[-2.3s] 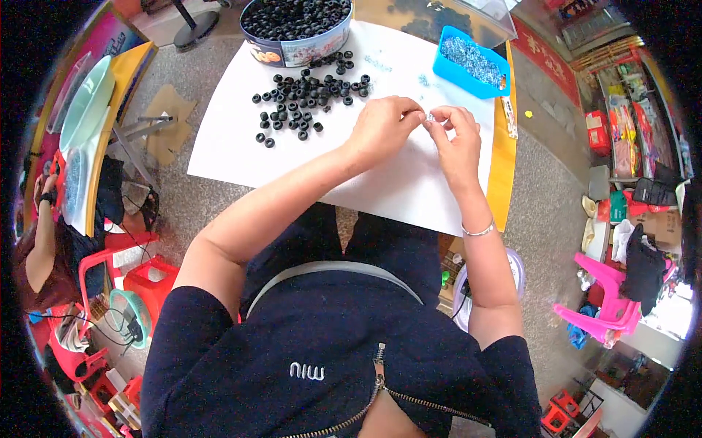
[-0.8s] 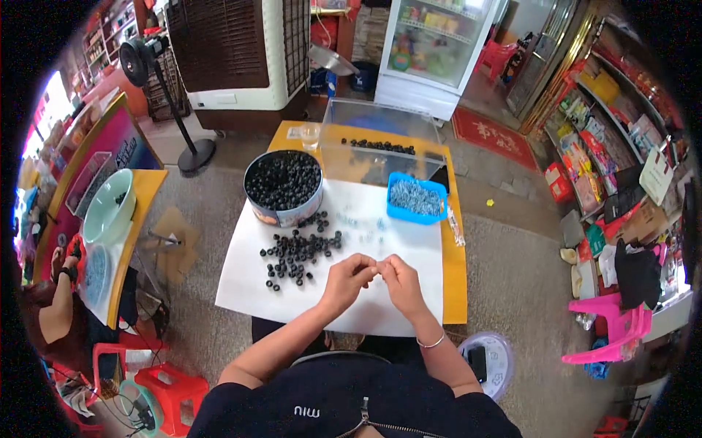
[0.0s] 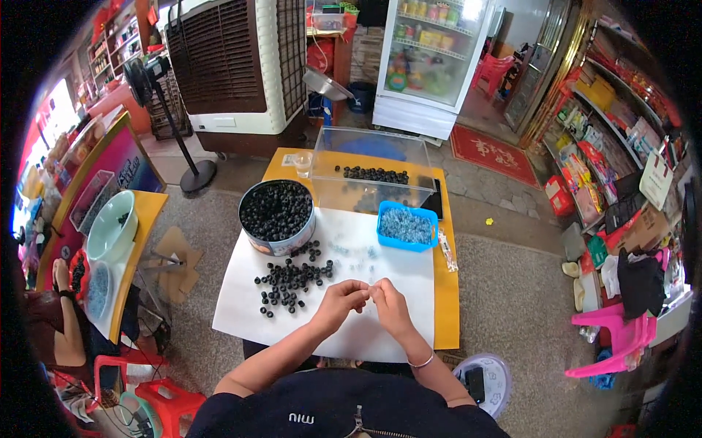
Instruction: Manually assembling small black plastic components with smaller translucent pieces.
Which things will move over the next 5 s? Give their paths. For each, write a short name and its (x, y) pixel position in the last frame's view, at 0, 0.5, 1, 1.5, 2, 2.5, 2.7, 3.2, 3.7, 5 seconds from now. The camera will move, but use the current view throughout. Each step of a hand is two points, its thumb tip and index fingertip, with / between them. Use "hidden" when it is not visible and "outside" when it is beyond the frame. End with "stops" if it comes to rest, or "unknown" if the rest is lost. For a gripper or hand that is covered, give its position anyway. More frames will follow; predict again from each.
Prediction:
small translucent plastic piece: (371, 289) hidden hidden hidden (391, 273) (387, 275) (388, 272) (388, 272) (390, 275) (395, 270)
left hand: (367, 291)/(369, 291) (357, 282)/(358, 278) (361, 274)/(361, 274) (377, 263)/(379, 261) (386, 271)/(387, 268) (386, 275)/(386, 273) (385, 272)/(386, 270) (384, 270)/(387, 268) (387, 273)/(391, 270) (392, 268)/(393, 268)
right hand: (373, 287)/(375, 293) (391, 278)/(393, 279) (393, 278)/(393, 275) (398, 274)/(397, 271) (394, 276)/(393, 272) (393, 275)/(392, 278) (394, 275)/(393, 275) (395, 275)/(394, 273) (394, 276)/(392, 277) (401, 271)/(398, 269)

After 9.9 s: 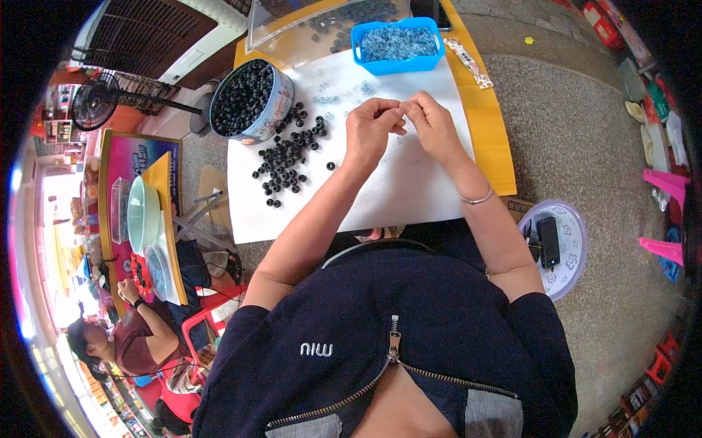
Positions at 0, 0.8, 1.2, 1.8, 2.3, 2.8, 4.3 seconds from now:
black plastic ring: (330, 165) (330, 165) (330, 165) (330, 165) (330, 165) (330, 165) (362, 182)
left hand: (399, 109)/(401, 108) (387, 114)/(389, 109) (364, 126)/(365, 123) (358, 106)/(355, 100) (356, 98)/(359, 92) (353, 104)/(360, 97) (335, 193)/(348, 182)
right hand: (406, 105)/(407, 108) (421, 105)/(417, 100) (429, 101)/(426, 96) (428, 101)/(423, 96) (425, 102)/(421, 99) (423, 103)/(419, 100) (356, 197)/(348, 184)

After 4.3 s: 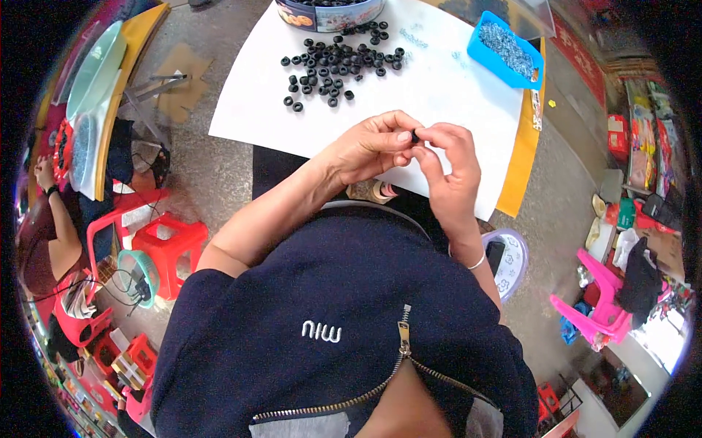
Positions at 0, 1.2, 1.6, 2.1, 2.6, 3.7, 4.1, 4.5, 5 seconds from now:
black plastic ring: (415, 137) (405, 119) (405, 121) (409, 133) (415, 150) (395, 116) (405, 125) (418, 137) (424, 148)
small black plastic cap: (359, 78) (359, 78) (359, 78) (359, 78) hidden (418, 112) (404, 125) (417, 141) (424, 154)
left hand: (403, 134)/(417, 131) (388, 116)/(402, 114) (393, 118)/(405, 117) (389, 130)/(405, 132) (395, 145)/(413, 147) (383, 117)/(398, 114) (394, 126)/(407, 123) (413, 141)/(420, 138) (413, 149)/(426, 148)
right hand: (421, 151)/(424, 135) (413, 115)/(413, 110) (407, 120)/(407, 115) (405, 102)/(405, 95) (376, 82)/(369, 76) (420, 117)/(420, 111) (411, 130)/(411, 120) (424, 148)/(425, 141) (428, 159)/(429, 150)

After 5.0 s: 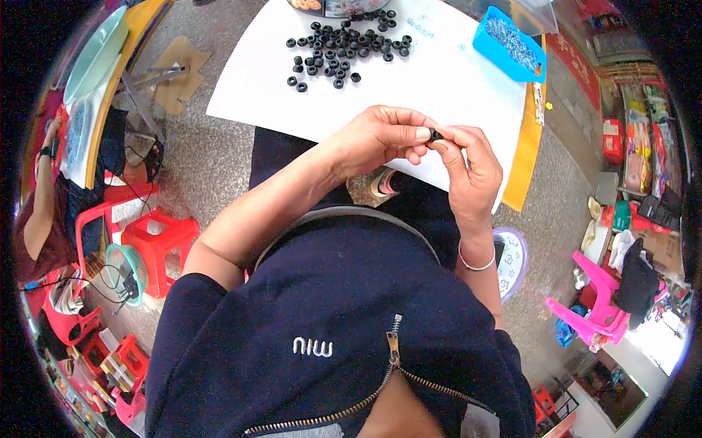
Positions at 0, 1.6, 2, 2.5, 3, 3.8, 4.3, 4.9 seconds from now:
black plastic ring: (433, 135) (422, 119) (421, 126) (422, 131) (425, 113) (435, 126) hidden hidden
left hand: (425, 132)/(437, 132) (411, 104)/(437, 125) (411, 104)/(446, 128) (415, 112)/(433, 131) (420, 105)/(443, 106) (417, 97)/(440, 106) (443, 137)/(449, 135) (415, 103)/(436, 113)
right hand: (440, 141)/(442, 132) (447, 144)/(448, 134) (445, 144)/(446, 133) (441, 145)/(441, 135) (442, 134)/(446, 120) (433, 133)/(439, 119) (423, 141)/(433, 130) (456, 140)/(458, 132)

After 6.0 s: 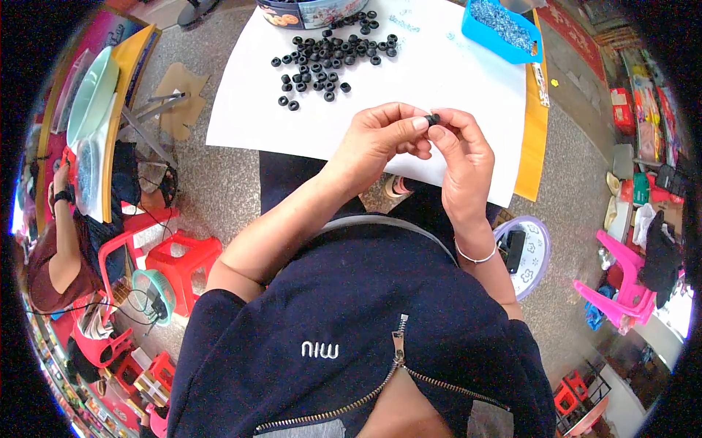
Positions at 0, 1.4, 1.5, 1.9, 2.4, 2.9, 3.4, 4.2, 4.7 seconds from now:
black plastic ring: (432, 119) (432, 127) (434, 127) (431, 133) (438, 148) (435, 140) (445, 119) hidden hidden
left hand: (420, 119)/(427, 121) (428, 135)/(429, 120) (429, 136)/(430, 121) (418, 121)/(421, 105) (430, 133)/(438, 128) (423, 126)/(438, 119) (409, 119)/(423, 118) (388, 115)/(399, 120) (383, 106)/(396, 109)
right hand: (434, 130)/(433, 118) (446, 134)/(439, 123) (445, 135)/(441, 120) (432, 142)/(429, 112) (432, 151)/(435, 135) (428, 152)/(434, 127) (438, 125)/(440, 113) (426, 19)/(426, 8) (400, 71)/(400, 61)

